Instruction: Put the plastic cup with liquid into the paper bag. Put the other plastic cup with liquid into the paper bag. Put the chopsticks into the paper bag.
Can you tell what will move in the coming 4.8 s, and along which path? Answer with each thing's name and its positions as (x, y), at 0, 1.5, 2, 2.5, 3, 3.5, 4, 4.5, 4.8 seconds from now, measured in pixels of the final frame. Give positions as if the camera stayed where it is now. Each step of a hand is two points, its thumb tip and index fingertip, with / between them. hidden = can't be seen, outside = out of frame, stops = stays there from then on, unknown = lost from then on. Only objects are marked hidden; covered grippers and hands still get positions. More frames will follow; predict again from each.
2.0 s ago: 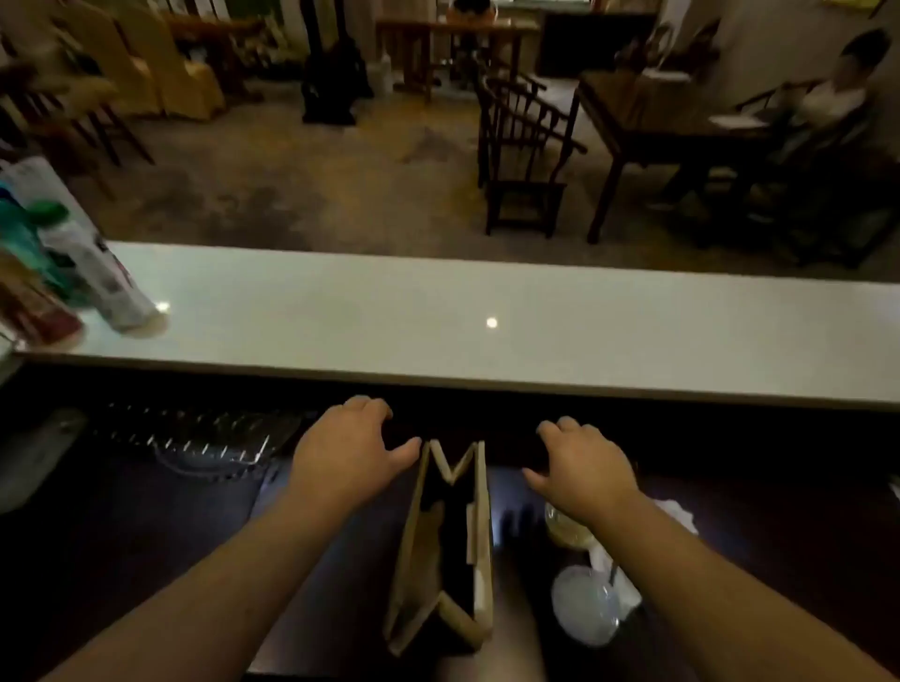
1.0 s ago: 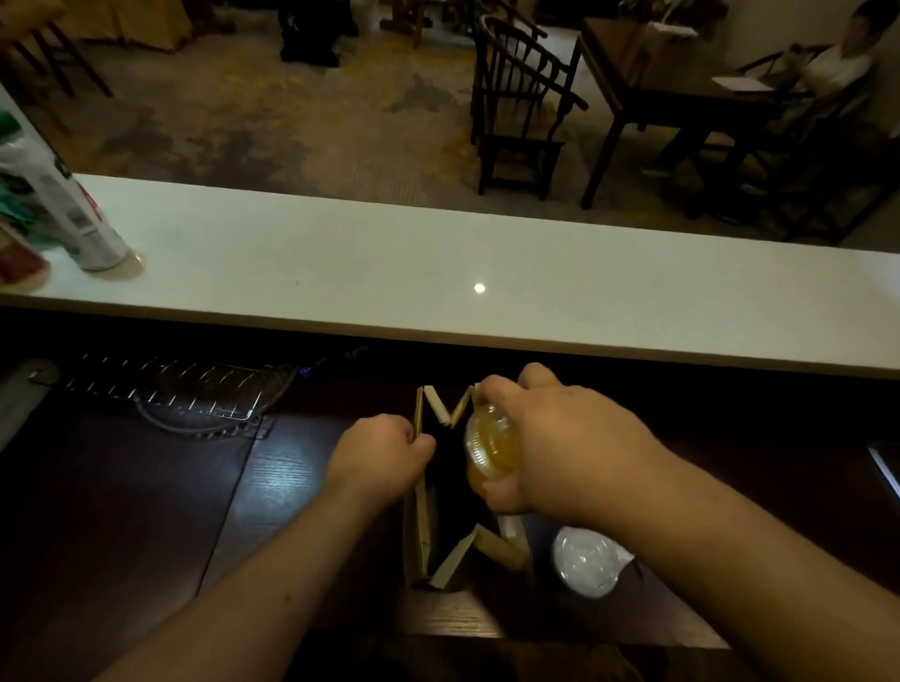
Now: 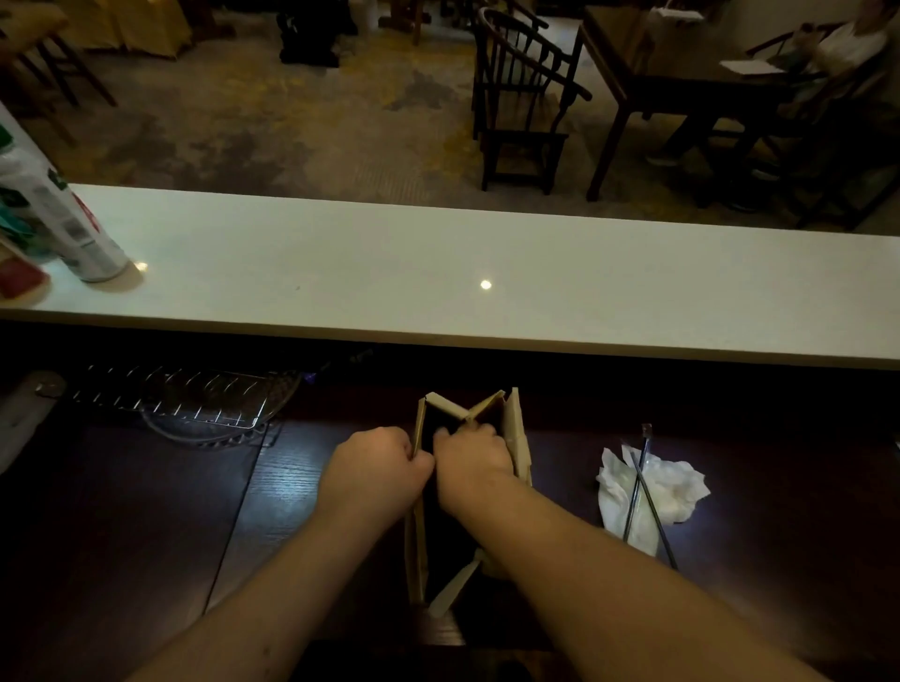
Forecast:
brown paper bag: (453, 513) (463, 512) (439, 538) (459, 509) (459, 516) (454, 511) stops
plastic cup with whitish lid: hidden (581, 536) (433, 474) (442, 501) (450, 524) (456, 544) stops
left hand: (419, 450)/(394, 474) (428, 462)/(396, 479) (411, 477)/(385, 495) (410, 476)/(383, 499) (410, 486)/(389, 507) (411, 471)/(380, 495) (412, 471)/(388, 497) stops
right hand: (452, 478)/(450, 436) (575, 583)/(590, 509) (437, 531)/(436, 432) (450, 547)/(449, 486) (458, 562)/(444, 503) (514, 459)/(525, 461) (637, 498)/(650, 500) (635, 501)/(641, 509) (630, 490)/(644, 484)

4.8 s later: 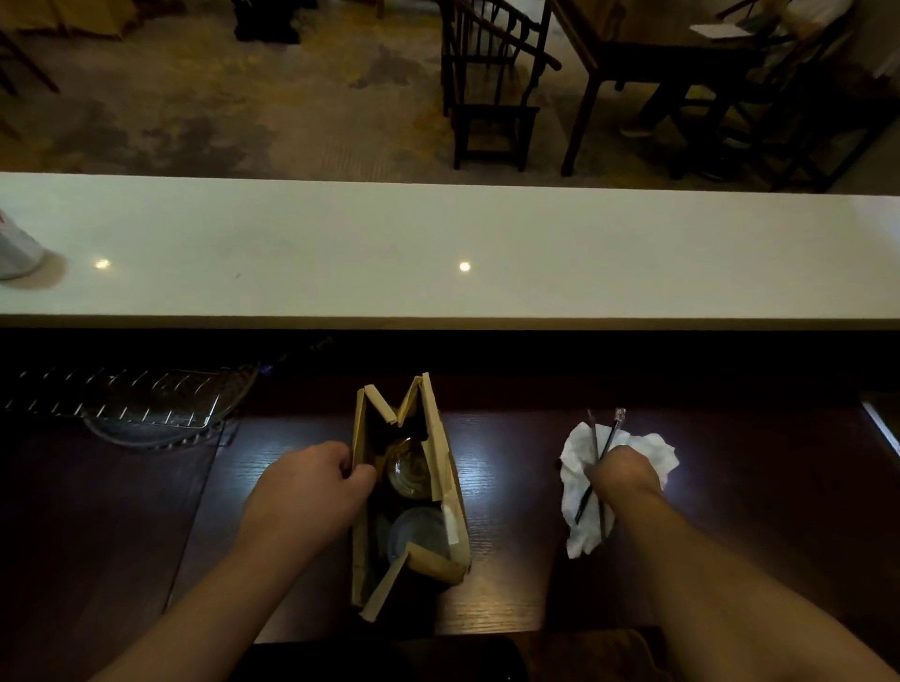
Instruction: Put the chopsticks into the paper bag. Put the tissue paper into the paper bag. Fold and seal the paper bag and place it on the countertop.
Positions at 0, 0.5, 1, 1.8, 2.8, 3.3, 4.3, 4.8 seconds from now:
brown paper bag: (409, 499) (414, 499) (424, 490) (410, 500) (409, 503) (408, 482) (398, 483) (396, 488)
dark wrapped chopsticks: (598, 467) (525, 369) (395, 446) (409, 500) hidden hidden hidden hidden
white tissue paper: (600, 472) (600, 472) (600, 472) (607, 481) (401, 537) (395, 484) hidden hidden
left hand: (362, 459)/(337, 487) (364, 455)/(341, 483) (372, 448)/(346, 477) (363, 460)/(336, 489) (366, 459)/(338, 488) (351, 467)/(338, 472) (328, 453)/(327, 453) (353, 466)/(346, 439)
right hand: (600, 465)/(616, 458) (510, 369)/(510, 389) (403, 501)/(412, 486) (574, 518)/(599, 432) (415, 544)/(404, 518) (450, 413)/(455, 403) (468, 436)/(458, 436) (474, 436)/(450, 432)

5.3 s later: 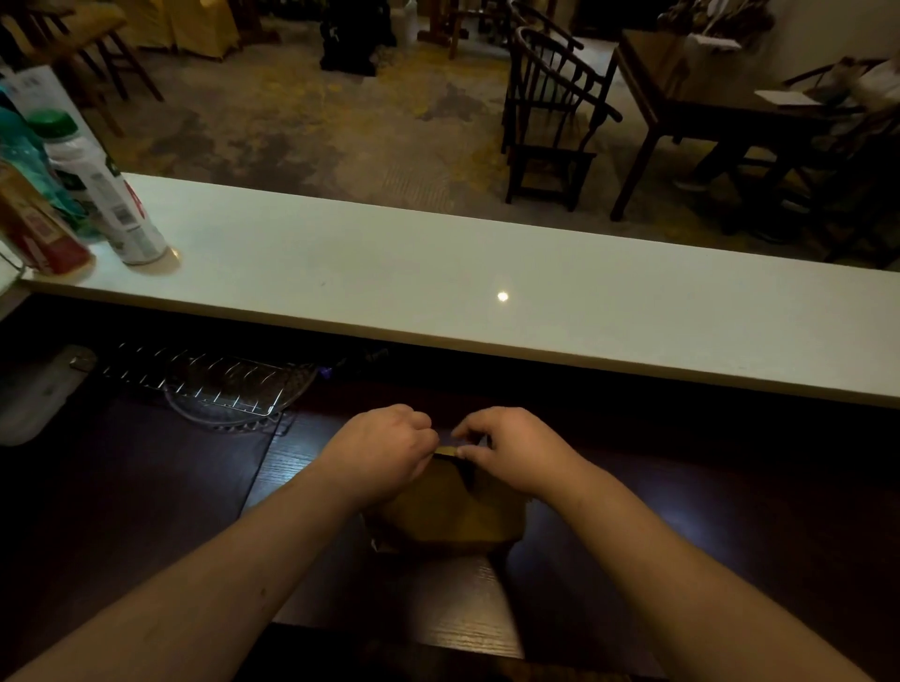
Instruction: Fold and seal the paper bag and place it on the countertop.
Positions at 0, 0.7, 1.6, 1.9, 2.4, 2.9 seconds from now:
brown paper bag: (447, 506) (452, 508) (449, 505) (451, 502) (483, 308) (507, 231)
left hand: (427, 457)/(419, 457) (448, 454)/(433, 447) (395, 462)/(378, 454) (388, 459)/(375, 457) (392, 246)/(387, 239) (444, 158)/(434, 155)
right hand: (455, 446)/(451, 438) (460, 460)/(473, 458) (508, 471)/(540, 475) (524, 469)/(544, 476) (589, 269)/(603, 272) (592, 174)/(601, 178)

